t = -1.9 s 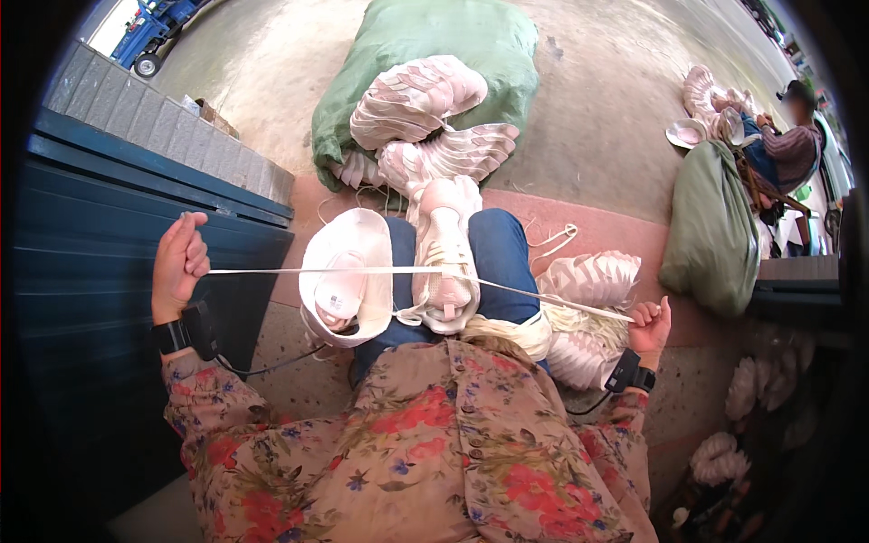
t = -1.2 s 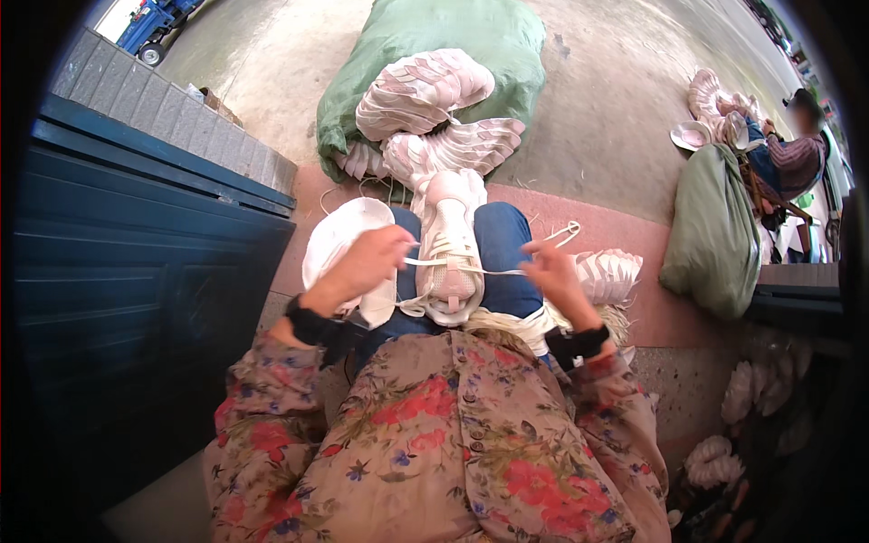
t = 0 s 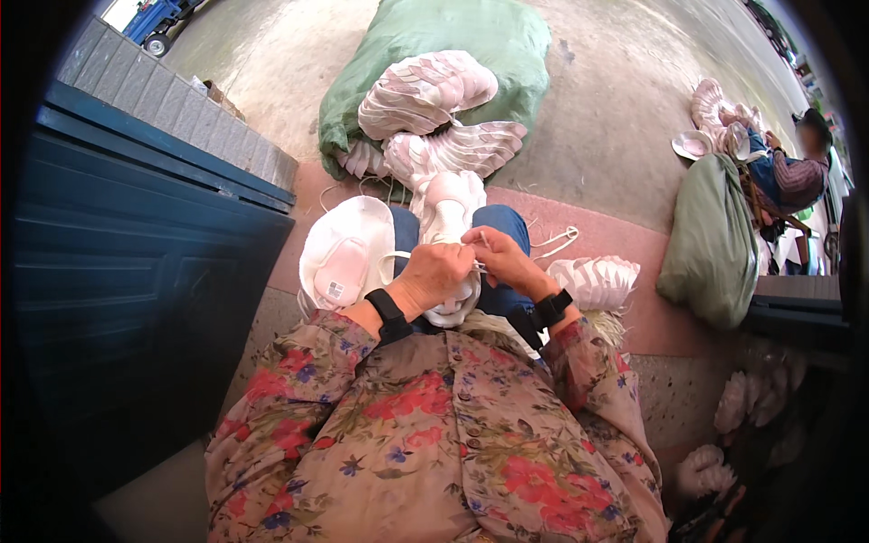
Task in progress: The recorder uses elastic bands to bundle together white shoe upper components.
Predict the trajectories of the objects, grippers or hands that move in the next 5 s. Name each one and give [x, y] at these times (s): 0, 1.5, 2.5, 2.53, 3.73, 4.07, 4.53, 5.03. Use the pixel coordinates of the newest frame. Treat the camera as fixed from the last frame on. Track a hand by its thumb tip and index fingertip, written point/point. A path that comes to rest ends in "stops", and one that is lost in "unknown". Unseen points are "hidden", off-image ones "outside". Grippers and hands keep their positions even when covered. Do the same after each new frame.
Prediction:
white shoelace: [464, 246] [373, 245] [448, 261] [448, 260] [502, 257] [509, 244] [482, 224] [458, 268]
left hand: [463, 263]/[458, 261] [192, 136]/[211, 136] [414, 267]/[411, 268] [414, 267]/[412, 268] [486, 232]/[484, 222] [485, 245]/[495, 220] [492, 236]/[496, 216] [419, 263]/[431, 250]
right hand: [472, 244]/[468, 240] [462, 256]/[468, 241] [485, 270]/[484, 267] [484, 269]/[483, 266] [484, 276]/[487, 268] [480, 281]/[478, 270] [470, 273]/[461, 264] [495, 229]/[490, 237]

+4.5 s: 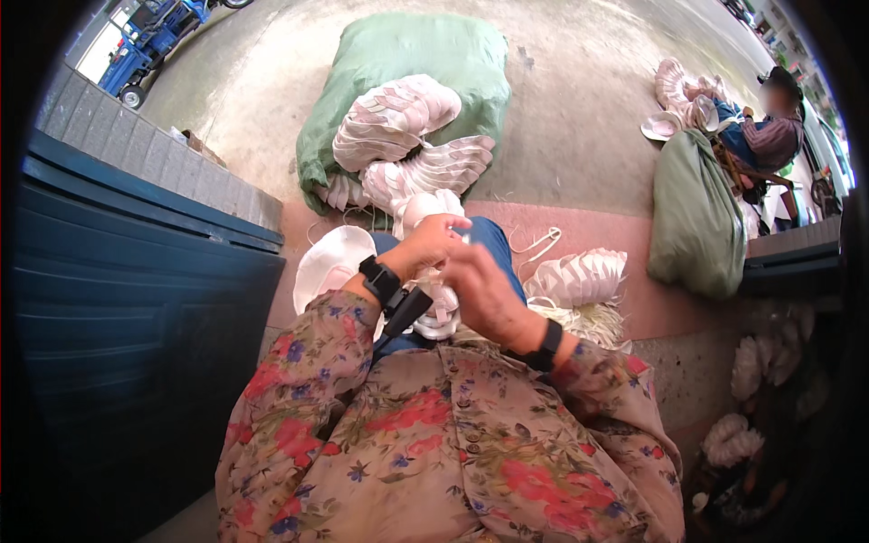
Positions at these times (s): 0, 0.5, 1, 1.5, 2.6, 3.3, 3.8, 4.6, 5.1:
white and pink shoe upper: [434, 296] [433, 284] [425, 271] [431, 283] stops
white shoelace: [458, 236] [440, 279] [443, 276] [458, 257] [439, 283] stops
left hand: [471, 247]/[473, 228] [406, 283]/[416, 268] [401, 293]/[398, 291] [406, 270]/[404, 265] [408, 302]/[407, 300] [401, 297]/[400, 300] [404, 299]/[408, 295] stops
right hand: [452, 283]/[441, 274] [468, 238]/[465, 247] [418, 291]/[422, 291] [587, 217]/[566, 218] [480, 290]/[485, 292] [471, 286]/[474, 284] [469, 288]/[476, 288] [469, 291]/[473, 288] [468, 299]/[463, 292]

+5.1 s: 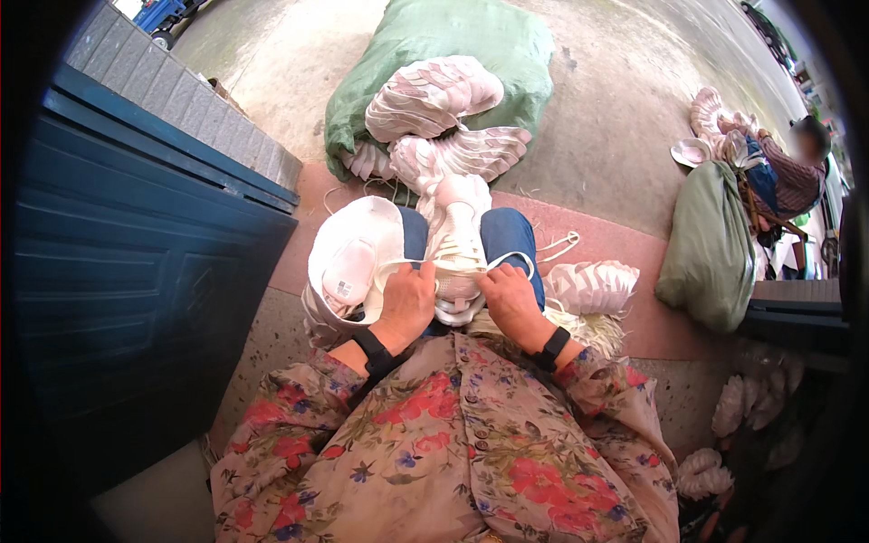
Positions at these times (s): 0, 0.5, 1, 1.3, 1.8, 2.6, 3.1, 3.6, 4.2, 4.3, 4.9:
white and pink shoe upper: [353, 258] [353, 258] [353, 258] [353, 258] [353, 258] [369, 291] [428, 284] [456, 265] [457, 249] [468, 254] [428, 271]
white shoelace: [458, 267] [452, 266] [460, 265] [458, 265] [470, 237] [425, 309] hidden hidden hidden hidden hidden
left hand: [426, 285]/[425, 282] [424, 286]/[419, 288] [436, 288]/[435, 282] [436, 286]/[435, 283] [471, 226]/[464, 228] [349, 297]/[362, 298] [337, 304]/[333, 311] [438, 334]/[437, 310] [431, 327]/[451, 293] [437, 329]/[459, 298] [407, 350]/[413, 323]
right hand: [489, 290]/[484, 282] [484, 290]/[485, 290] [487, 287]/[487, 287] [487, 285]/[483, 283] [479, 225]/[480, 223] [371, 269]/[393, 273] [471, 298]/[449, 283] [504, 276]/[485, 268] [498, 273]/[482, 277] [551, 256]/[537, 254] [531, 248]/[529, 250]

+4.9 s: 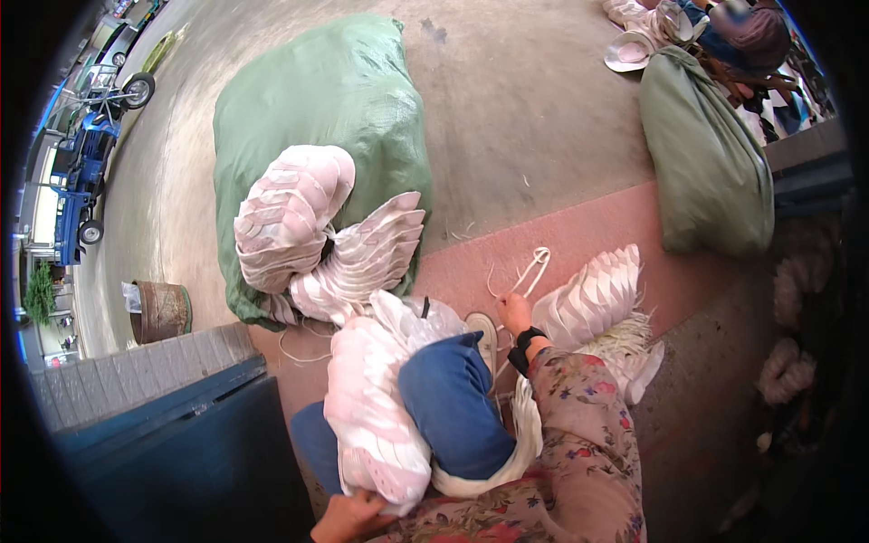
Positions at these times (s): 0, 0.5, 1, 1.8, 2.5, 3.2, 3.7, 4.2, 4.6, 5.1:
white and pink shoe upper: [380, 437] [363, 422] [381, 433] [385, 456] [400, 461] [400, 457] [399, 458] [396, 463] stops
white shoelace: [528, 273] [535, 275] [526, 284] [477, 484] [391, 448] [375, 453] [453, 461] [369, 454] [334, 511] outside
left hand: [394, 517]/[389, 494] [346, 438]/[346, 415] [386, 510]/[386, 495] [385, 483]/[370, 470] [378, 438]/[374, 431] [385, 424]/[379, 421] [381, 431]/[374, 424] [374, 429]/[370, 428] [192, 475]/[193, 471] [192, 478]/[190, 472]
right hand: [499, 300]/[499, 300] [495, 288]/[497, 287] [574, 300]/[572, 297] [417, 461]/[419, 432] [412, 425]/[417, 414] [397, 431]/[403, 424] [401, 428]/[392, 425] [391, 430]/[380, 417] [592, 414]/[586, 402] [823, 355]/[828, 332]

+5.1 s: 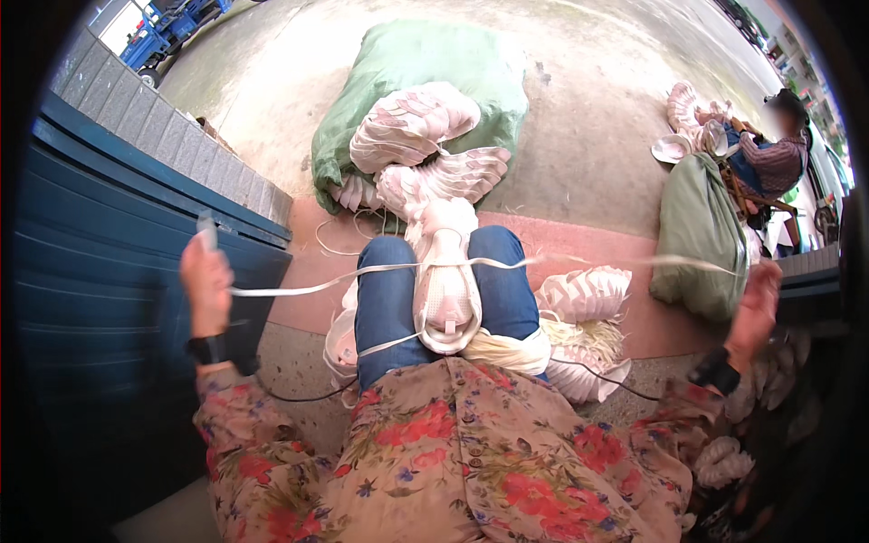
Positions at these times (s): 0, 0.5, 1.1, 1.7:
left hand: [204, 248]/[206, 242] [444, 268]/[445, 270] [449, 258]/[449, 258] [429, 284]/[423, 277]
right hand: [762, 284]/[763, 269] [477, 282]/[472, 281] [464, 266]/[460, 265] [467, 275]/[463, 270]

